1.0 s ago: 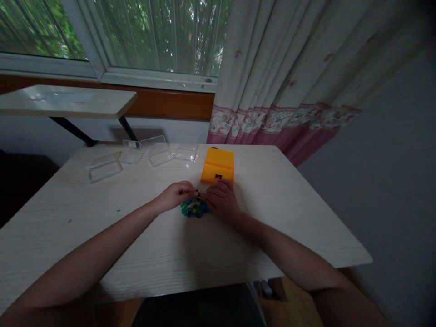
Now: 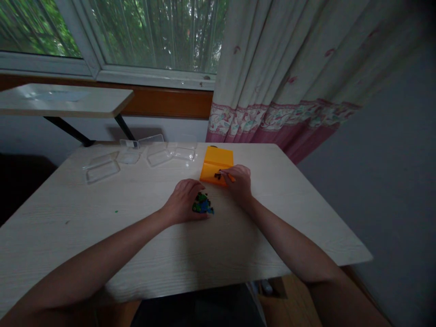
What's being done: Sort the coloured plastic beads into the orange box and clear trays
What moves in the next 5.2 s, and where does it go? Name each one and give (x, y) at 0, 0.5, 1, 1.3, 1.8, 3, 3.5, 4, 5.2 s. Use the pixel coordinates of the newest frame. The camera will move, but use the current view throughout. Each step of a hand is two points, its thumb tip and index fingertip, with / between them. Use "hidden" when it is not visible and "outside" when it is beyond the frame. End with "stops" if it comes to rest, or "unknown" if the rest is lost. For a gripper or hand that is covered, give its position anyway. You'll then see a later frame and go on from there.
red tweezers: (228, 177) (227, 177) (227, 176) (227, 176) (228, 176) (227, 177) (207, 198) (216, 187) (228, 178)
left hand: (207, 218)/(205, 190) (205, 205)/(203, 186) (189, 193)/(192, 191) (183, 194)/(188, 191) (185, 197)/(187, 194) (190, 193)/(190, 192) (195, 194)/(195, 193) (192, 192)/(196, 190) (192, 196)/(192, 196)
right hand: (221, 172)/(221, 173) (221, 172)/(220, 173) (223, 171)/(223, 171) (224, 170)/(223, 170) (224, 170)/(223, 171) (220, 173)/(218, 174) (201, 197)/(196, 193) (211, 185)/(209, 184) (224, 172)/(223, 175)

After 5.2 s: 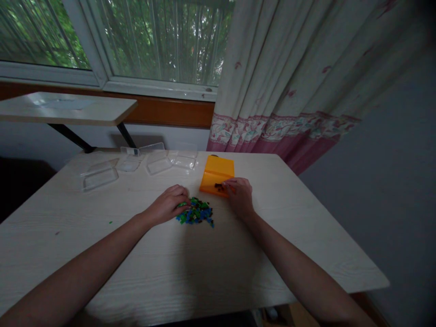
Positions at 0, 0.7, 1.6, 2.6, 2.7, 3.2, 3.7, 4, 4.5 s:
red tweezers: (228, 189) (206, 210) (223, 194) (225, 190) (226, 191) (226, 190) (226, 190) (224, 193) (208, 206)
left hand: (191, 208)/(191, 207) (195, 204)/(195, 204) (198, 224)/(201, 200) (193, 205)/(198, 202) (193, 205)/(199, 202) (194, 206)/(198, 203) (196, 204)/(197, 202) (195, 199)/(195, 198) (196, 196)/(196, 195)
right hand: (225, 183)/(223, 185) (202, 208)/(195, 202) (217, 189)/(215, 189) (220, 184)/(219, 186) (219, 184)/(219, 186) (219, 184)/(219, 187) (219, 184)/(218, 187) (217, 187)/(215, 189) (201, 202)/(199, 196)

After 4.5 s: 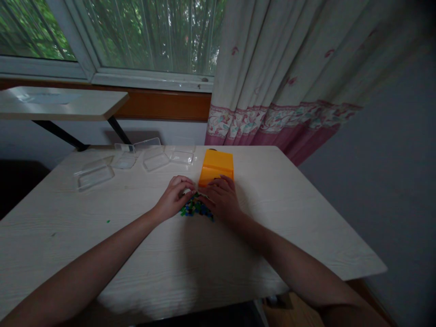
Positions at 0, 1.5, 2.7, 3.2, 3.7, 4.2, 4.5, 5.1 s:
red tweezers: (207, 201) (206, 200) (213, 194) (207, 200) (218, 189) (223, 184) stops
right hand: (200, 197)/(198, 191) (202, 197)/(198, 196) (209, 190)/(205, 186) (203, 198)/(197, 194) (212, 184)/(210, 184) (216, 178)/(217, 176) stops

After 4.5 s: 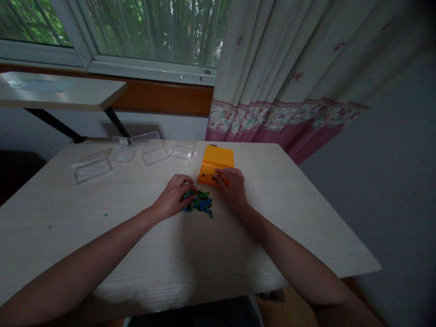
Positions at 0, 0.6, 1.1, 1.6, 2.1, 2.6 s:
red tweezers: (223, 180) (223, 180) (222, 180) (205, 191) (205, 197) (205, 197)
right hand: (217, 175)/(216, 170) (216, 176)/(215, 172) (216, 175)/(214, 173) (200, 193)/(197, 185) (199, 193)/(196, 191) (199, 193)/(197, 192)

